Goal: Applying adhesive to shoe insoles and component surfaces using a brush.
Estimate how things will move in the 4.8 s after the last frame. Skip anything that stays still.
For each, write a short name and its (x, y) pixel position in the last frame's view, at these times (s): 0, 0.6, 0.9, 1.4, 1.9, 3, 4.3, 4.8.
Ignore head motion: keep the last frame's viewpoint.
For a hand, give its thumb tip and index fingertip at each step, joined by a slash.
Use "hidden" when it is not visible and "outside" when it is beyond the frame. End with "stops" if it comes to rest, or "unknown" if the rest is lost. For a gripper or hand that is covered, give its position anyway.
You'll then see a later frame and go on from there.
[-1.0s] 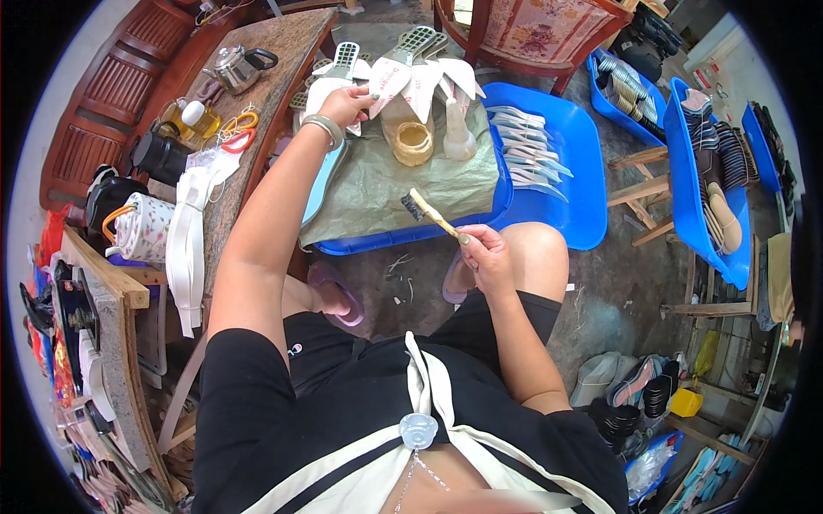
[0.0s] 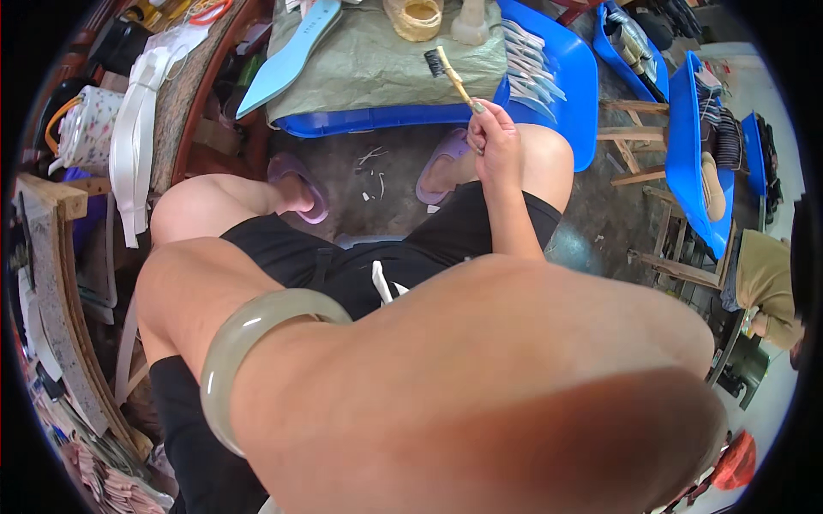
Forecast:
yellowish glue brush with black bristles: (454, 78) (459, 50) (444, 14) (435, 11) (446, 46) (399, 74) (376, 69) (409, 46)
white insole board with gray lattice heel: hidden hidden hidden hidden (284, 29) (338, 99) (343, 104) (340, 92)
left hand: (548, 391)/(499, 397) (318, 70)/(294, 59) (281, 99)/(264, 70) (274, 97)/(267, 72) (253, 73)/(253, 68) (309, 134)/(319, 129) (319, 139)/(314, 137) (309, 130)/(311, 127)
right hand: (477, 109)/(469, 103) (487, 80)/(484, 76) (465, 23)/(467, 19) (455, 14)/(457, 16) (468, 59)/(468, 57) (424, 90)/(424, 85) (406, 76)/(407, 71) (433, 48)/(437, 50)

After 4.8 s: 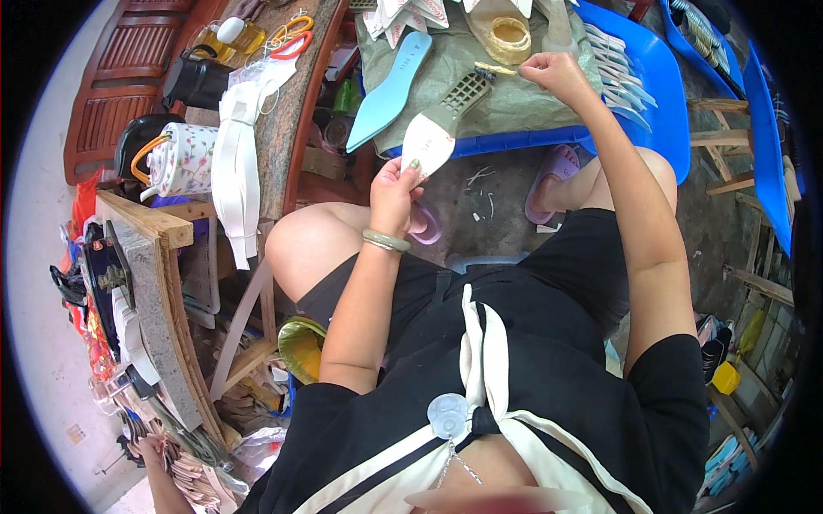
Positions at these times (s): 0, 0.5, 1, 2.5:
yellowish glue brush with black bristles: (499, 69) (486, 97) (473, 105) (521, 29)
right hand: (524, 70)/(527, 71) (513, 117)/(512, 115) (502, 119)/(501, 114) (539, 30)/(539, 29)

